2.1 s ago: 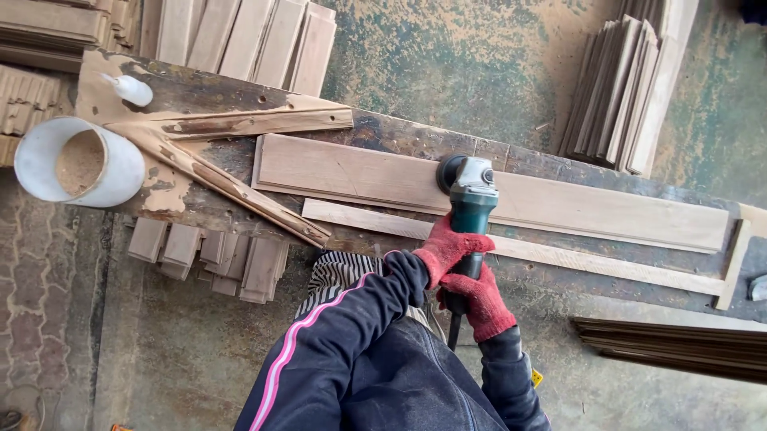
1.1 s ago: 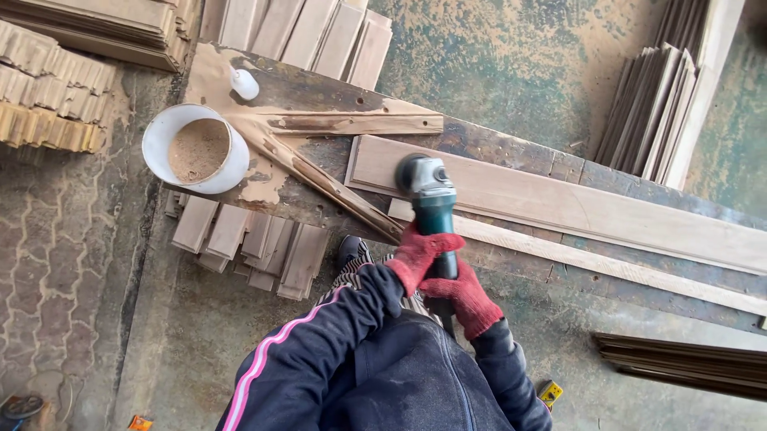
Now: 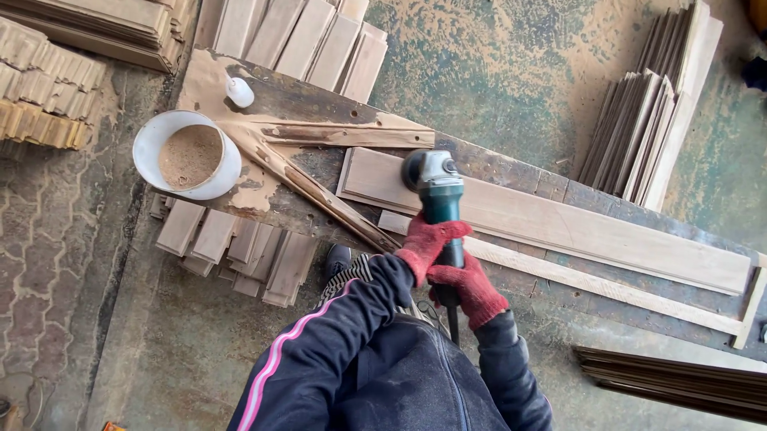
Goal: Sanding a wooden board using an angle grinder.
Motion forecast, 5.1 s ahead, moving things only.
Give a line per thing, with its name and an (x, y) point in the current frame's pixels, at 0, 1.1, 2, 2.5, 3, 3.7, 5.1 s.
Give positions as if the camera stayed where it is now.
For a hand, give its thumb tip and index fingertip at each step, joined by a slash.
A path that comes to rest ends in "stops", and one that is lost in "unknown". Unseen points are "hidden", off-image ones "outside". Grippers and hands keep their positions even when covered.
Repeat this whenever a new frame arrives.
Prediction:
teal and silver angle grinder: (442, 206) (491, 225) (425, 213) (416, 214) (552, 237) (457, 240) (378, 211)
left hand: (467, 228)/(451, 218) (512, 253)/(494, 236) (451, 235)/(436, 223) (447, 236)/(431, 225) (567, 267)/(548, 243) (481, 263)/(464, 246) (407, 233)/(394, 229)
right hand: (428, 272)/(438, 264) (464, 286)/(472, 282) (411, 281)/(423, 273) (411, 285)/(423, 272) (517, 292)/(523, 286) (443, 307)/(452, 297) (374, 282)/(387, 270)

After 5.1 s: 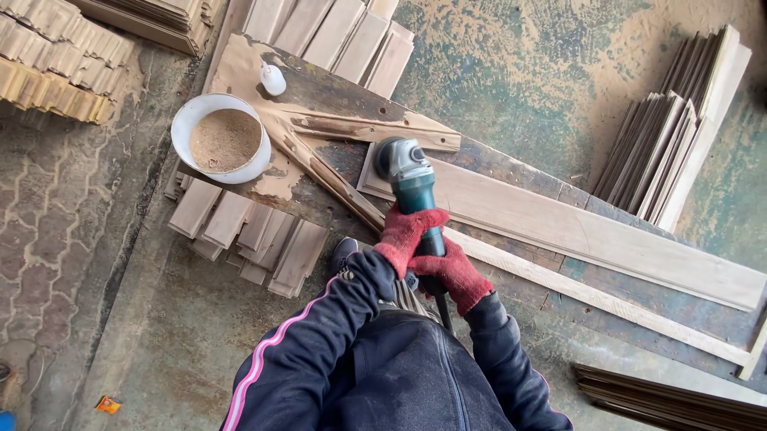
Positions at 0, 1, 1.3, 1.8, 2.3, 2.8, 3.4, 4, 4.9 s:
teal and silver angle grinder: (416, 196) (455, 207) (531, 229) (480, 206) (538, 234) (493, 238) (476, 232) (466, 230) (488, 209)
left hand: (445, 219)/(428, 216) (488, 229)/(468, 219) (547, 258)/(528, 240) (503, 227)/(481, 215) (559, 263)/(538, 243) (516, 272)/(507, 256) (499, 257)/(483, 240) (495, 255)/(476, 240) (511, 235)/(491, 217)
right hand: (409, 267)/(420, 257) (445, 273)/(454, 267) (493, 280)/(497, 284) (464, 270)/(469, 267) (497, 289)/(505, 289) (471, 302)/(480, 295) (459, 297)/(468, 283) (449, 296)/(459, 280) (467, 273)/(472, 269)

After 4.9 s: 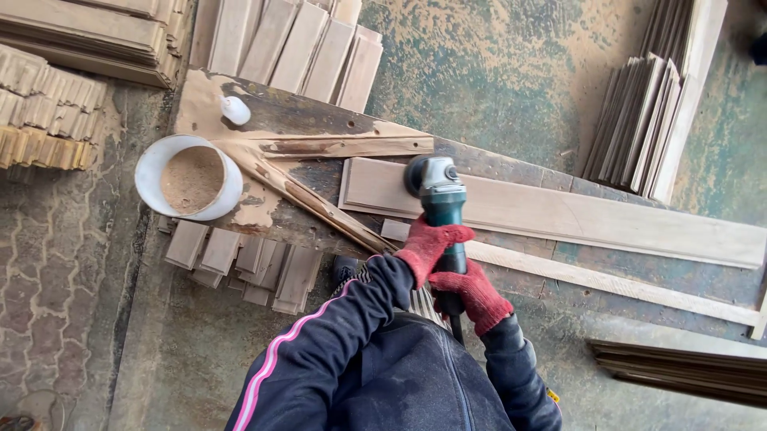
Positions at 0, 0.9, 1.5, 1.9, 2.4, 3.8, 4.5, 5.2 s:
teal and silver angle grinder: (445, 212) (504, 223) (420, 217) (377, 211) (473, 226) (383, 232) (504, 253) (384, 234)
left hand: (470, 235)/(451, 218) (530, 252)/(510, 234) (447, 242)/(430, 230) (410, 229)/(392, 229) (500, 253)/(484, 234) (422, 244)/(407, 244) (527, 284)/(508, 261) (414, 260)/(402, 246)
right hand: (430, 280)/(438, 274) (478, 282)/(482, 284) (409, 285)/(418, 280) (375, 282)/(387, 274) (450, 288)/(455, 288) (386, 303)/(397, 285) (473, 314)/(478, 312) (386, 306)/(396, 289)

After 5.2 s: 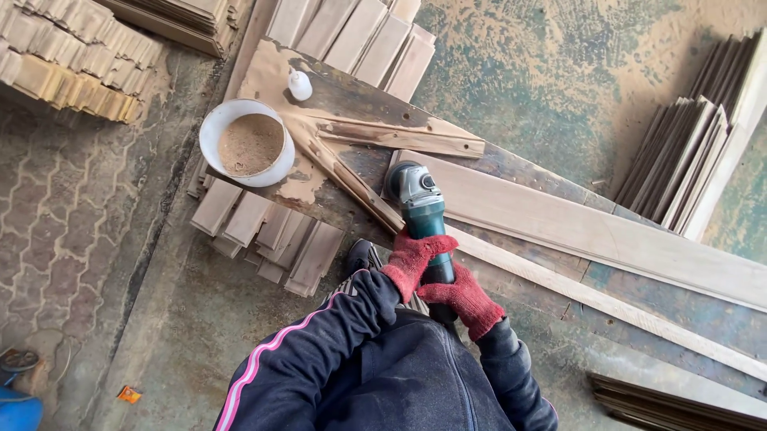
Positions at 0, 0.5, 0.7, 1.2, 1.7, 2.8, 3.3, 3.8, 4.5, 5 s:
teal and silver angle grinder: (425, 221) (525, 256) (527, 256) (475, 233) (484, 210) (448, 225) hidden hidden (536, 266) (508, 268)
long wide grooved wooden board: (580, 232) (580, 232) (580, 232) (580, 232) (580, 232) (580, 232) (569, 210) (590, 247) (595, 267) (595, 267)
left hand: (457, 249)/(442, 235) (547, 289)/(527, 263) (550, 288)/(531, 265) (502, 258)/(479, 241) (510, 235)/(490, 217) (476, 242)/(461, 236) unknown
right hand: (418, 293)/(427, 278) (482, 312)/(489, 308) (489, 313)/(493, 312) (457, 300)/(464, 290) (464, 274)/(468, 271) (462, 286)/(460, 269) (558, 198)/(584, 177) (562, 225)/(598, 205) (508, 328)/(513, 309) (482, 331)/(491, 310)

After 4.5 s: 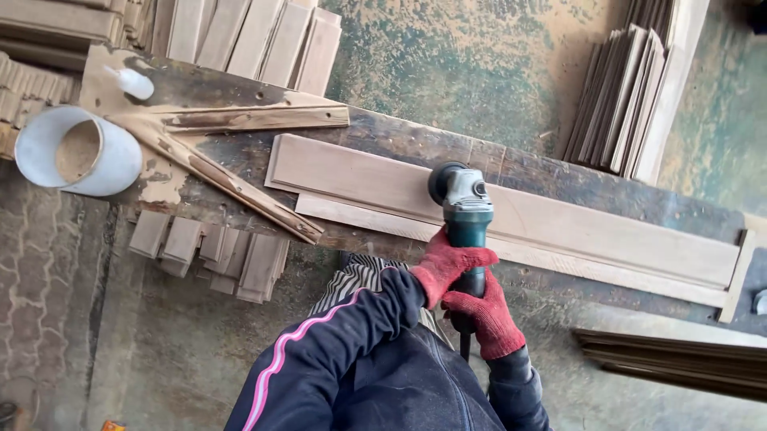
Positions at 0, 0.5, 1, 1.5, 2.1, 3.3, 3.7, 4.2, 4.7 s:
teal and silver angle grinder: (467, 231) (443, 239) (468, 238) (465, 237) (487, 233) (449, 227) (432, 225) (473, 226) (520, 239)
left hand: (488, 259)/(477, 237) (466, 265)/(453, 245) (492, 260)/(472, 241) (491, 259)/(471, 243) (511, 256)/(491, 239) (472, 244)/(455, 229) (452, 239)/(437, 230) (495, 247)/(478, 230) (539, 265)/(521, 245)
right hand: (451, 300)/(458, 280) (429, 308)/(440, 286) (443, 295)/(456, 281) (450, 299)/(462, 282) (464, 285)/(473, 278) (432, 284)/(444, 275) (421, 283)/(434, 274) (453, 280)/(463, 276) (484, 286)/(493, 284)

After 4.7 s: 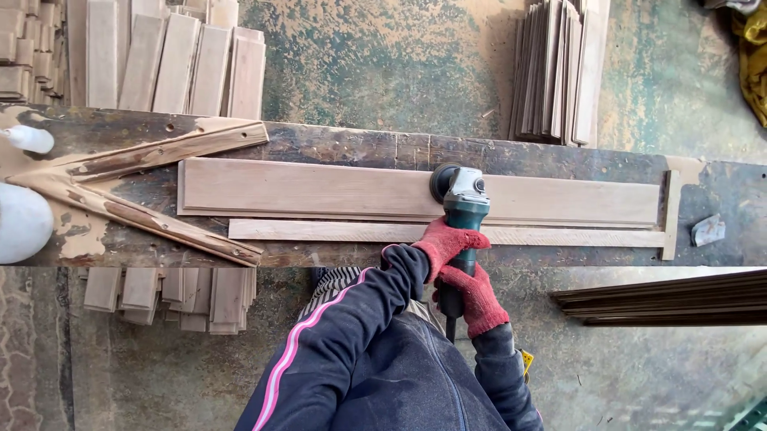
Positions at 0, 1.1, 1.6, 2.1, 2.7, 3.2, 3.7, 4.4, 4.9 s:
teal and silver angle grinder: (463, 221) (395, 238) (441, 236) (372, 222) (462, 225) (359, 210) (336, 209) (461, 235) (421, 234)
left hand: (483, 243)/(467, 227) (425, 254)/(409, 244) (458, 253)/(442, 238) (396, 229)/(380, 225) (485, 245)/(467, 231) (385, 220)/(371, 213) (361, 216)/(347, 215) (481, 252)/(463, 238) (443, 251)/(426, 238)
right hand: (433, 272)/(444, 269) (385, 304)/(396, 283) (418, 293)/(429, 282) (368, 287)/(381, 266) (438, 278)/(447, 274) (351, 274)/(364, 258) (331, 274)/(346, 253) (440, 288)/(449, 283) (403, 291)/(416, 280)

